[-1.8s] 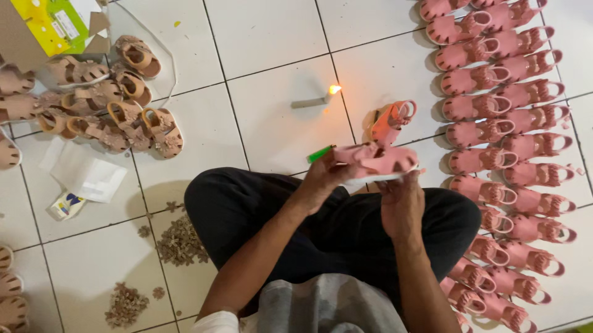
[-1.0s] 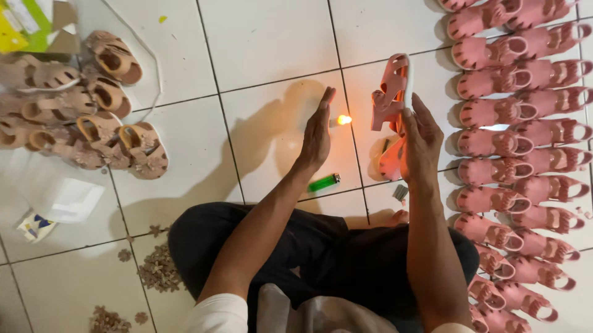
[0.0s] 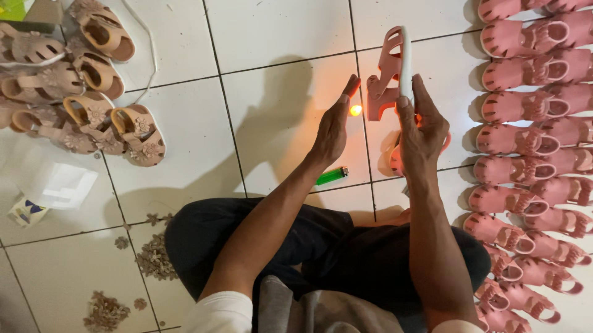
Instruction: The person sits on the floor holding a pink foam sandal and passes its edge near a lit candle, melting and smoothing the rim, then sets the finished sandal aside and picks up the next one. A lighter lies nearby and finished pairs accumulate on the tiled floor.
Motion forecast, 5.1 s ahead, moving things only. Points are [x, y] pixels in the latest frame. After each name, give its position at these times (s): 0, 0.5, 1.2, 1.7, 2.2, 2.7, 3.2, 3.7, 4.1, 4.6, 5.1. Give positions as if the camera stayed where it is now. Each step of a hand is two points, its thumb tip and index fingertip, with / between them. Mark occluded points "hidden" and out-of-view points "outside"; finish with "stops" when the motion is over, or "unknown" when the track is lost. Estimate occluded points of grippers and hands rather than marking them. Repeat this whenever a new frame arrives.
pink foam sandal: [391, 74] [391, 84] [387, 70] [388, 71] [380, 90] [383, 140] [404, 142] [387, 102] [380, 98] [381, 142] [362, 219]
left hand: [344, 96]/[356, 78] [345, 98]/[357, 80] [344, 101]/[357, 82] [345, 100]/[357, 81] [341, 99]/[353, 81] [352, 101]/[357, 80] [376, 146]/[374, 142] [320, 117]/[327, 113] [321, 118]/[329, 113] [334, 134]/[353, 122] [358, 221]/[365, 187]
right hand: [401, 98]/[418, 78] [401, 107]/[418, 88] [396, 89]/[414, 69] [396, 94]/[412, 73] [388, 110]/[407, 90] [422, 134]/[407, 139] [423, 167]/[425, 132] [418, 104]/[410, 91] [407, 103]/[406, 89] [416, 148]/[390, 135] [379, 219]/[379, 210]

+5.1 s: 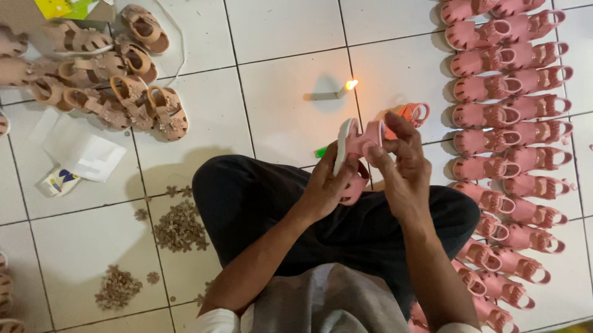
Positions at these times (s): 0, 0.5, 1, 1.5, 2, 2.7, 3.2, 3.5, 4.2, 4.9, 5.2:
pink foam sandal: [357, 157] [362, 209] [366, 252] [355, 236] [362, 193] [366, 191] [322, 154] [288, 54] [268, 61] [258, 36] [258, 36]
pink foam sandal: [406, 117] [406, 117] [406, 117] [406, 117] [406, 117] [406, 117] [406, 117] [406, 117] [401, 125] [376, 166] [395, 155]
left hand: [353, 156]/[358, 138] [317, 154]/[381, 188] [324, 168]/[390, 221] [325, 183]/[351, 204] [344, 187]/[338, 155] [348, 190]/[338, 160] [300, 133]/[319, 139] [260, 45]/[288, 47] [303, 91]/[289, 80] [367, 126]/[376, 125] [360, 142]/[367, 144]
right hand: [370, 150]/[369, 147] [403, 187]/[397, 152] [368, 236]/[357, 203] [399, 203]/[387, 179] [364, 191]/[355, 191] [363, 192]/[359, 189] [388, 170]/[390, 156] [411, 156]/[409, 148] [396, 130]/[410, 115] [400, 164]/[399, 162] [394, 176]/[405, 155]

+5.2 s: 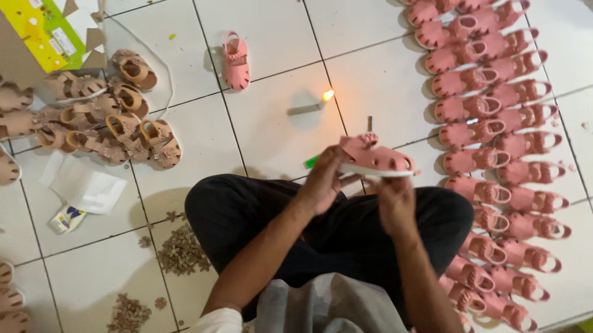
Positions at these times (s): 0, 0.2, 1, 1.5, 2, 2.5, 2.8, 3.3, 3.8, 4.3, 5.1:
pink foam sandal: [375, 158] [381, 156] [362, 66] [343, 63] [344, 66] [342, 66] [342, 69] [339, 74] [374, 118] [336, 84] [345, 93]
left hand: [339, 150]/[349, 151] [351, 157]/[352, 153] [314, 94]/[315, 82] [317, 96]/[320, 84] [319, 97]/[324, 85] [319, 97]/[323, 84] [319, 97]/[323, 85] [317, 95]/[319, 81] [344, 113]/[358, 112] [363, 147]/[365, 155] [358, 148]/[364, 150]
right hand: [377, 179]/[386, 158] [374, 172]/[385, 154] [378, 69]/[377, 56] [359, 62]/[359, 48] [359, 69]/[366, 55] [358, 69]/[365, 56] [359, 74]/[366, 58] [354, 81]/[361, 61] [404, 123]/[381, 115] [361, 73]/[353, 96] [370, 85]/[366, 99]

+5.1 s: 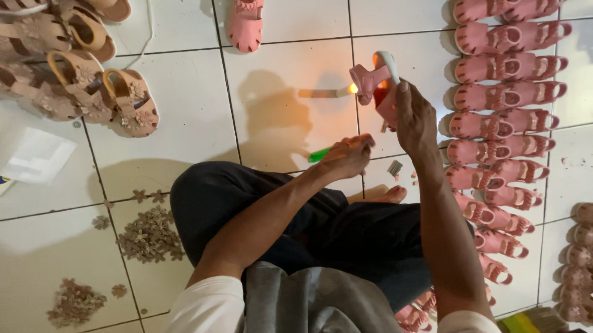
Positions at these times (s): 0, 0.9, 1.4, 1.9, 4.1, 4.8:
pink foam sandal: [378, 88] [365, 173] [357, 246] [333, 278] hidden [207, 11]
left hand: [368, 147]/[372, 148] [368, 191]/[365, 157] [343, 195]/[396, 233] [337, 215]/[367, 252] unknown
right hand: [410, 85]/[394, 97] [401, 194]/[396, 182] [391, 270]/[390, 217] [395, 294]/[385, 272] [443, 322]/[448, 320] [452, 325]/[456, 329]

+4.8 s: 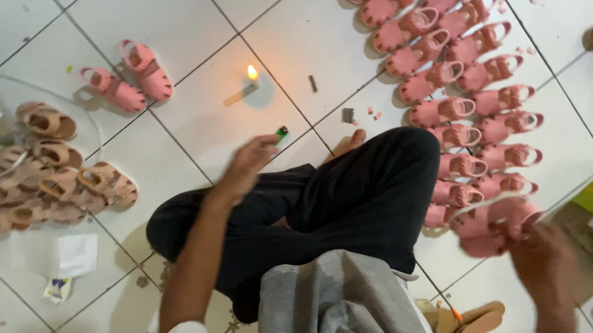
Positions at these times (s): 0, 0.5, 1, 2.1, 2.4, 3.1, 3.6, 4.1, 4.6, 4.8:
pink foam sandal: [491, 216] [301, 146] [301, 123] [314, 130] [299, 65] [273, 62] [270, 61] [265, 65] [260, 49] [267, 50]
pink foam sandal: [491, 240] [330, 130] [314, 85] stops
left hand: [270, 149]/[279, 141] [275, 116]/[306, 116] [272, 117]/[297, 121] [290, 129]/[298, 138] [230, 76]/[233, 60] [239, 76]/[245, 59] [242, 76]/[248, 59] [241, 76]/[246, 59] [235, 75]/[240, 60] [235, 75]/[241, 61]
right hand: [504, 233]/[512, 235] [342, 131]/[326, 112] [326, 107]/[315, 98] [335, 121]/[323, 122] [301, 50]/[312, 28] [274, 44]/[280, 29] [271, 46]/[277, 30] [270, 53]/[275, 30] [275, 72]/[262, 31] [283, 70]/[265, 36]

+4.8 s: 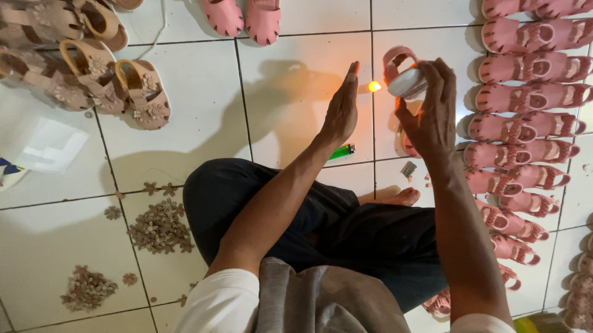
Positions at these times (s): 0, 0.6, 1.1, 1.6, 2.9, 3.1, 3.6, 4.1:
pink foam sandal: [404, 76] [390, 79] [388, 145] [385, 193] [401, 243] [403, 244] [392, 238] [408, 289]
left hand: [354, 73]/[358, 58] [353, 73]/[357, 59] [381, 161]/[381, 156] [396, 204]/[389, 179] [394, 282]/[403, 220] [396, 281]/[406, 221] [390, 278]/[400, 220] outside/[421, 277]
right hand: [398, 100]/[420, 66] [393, 104]/[410, 69] [427, 168]/[447, 145] [413, 194]/[402, 189] [400, 246]/[415, 224] [397, 240]/[414, 223] [387, 238]/[403, 215] [397, 278]/[411, 259]

